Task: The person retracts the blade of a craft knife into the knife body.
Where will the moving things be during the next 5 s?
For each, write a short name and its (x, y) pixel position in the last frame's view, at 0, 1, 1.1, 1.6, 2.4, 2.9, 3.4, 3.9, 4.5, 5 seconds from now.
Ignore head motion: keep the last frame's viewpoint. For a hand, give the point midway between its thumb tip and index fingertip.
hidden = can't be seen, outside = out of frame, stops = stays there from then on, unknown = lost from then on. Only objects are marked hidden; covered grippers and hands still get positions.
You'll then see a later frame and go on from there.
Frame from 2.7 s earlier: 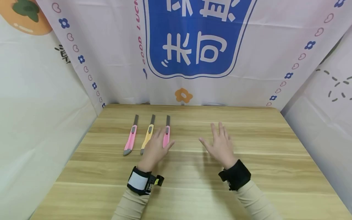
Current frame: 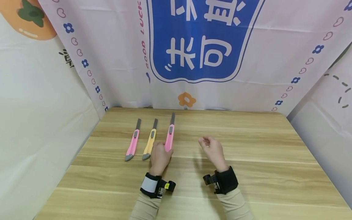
pink craft knife: (170, 137) (191, 136) (192, 136) (195, 138) (198, 139) (199, 140) (205, 146) stops
left hand: (164, 147) (184, 147) (185, 148) (189, 149) (192, 155) (193, 158) (200, 164) (200, 167) stops
right hand: (195, 138) (188, 136) (190, 135) (192, 136) (196, 135) (196, 135) stops

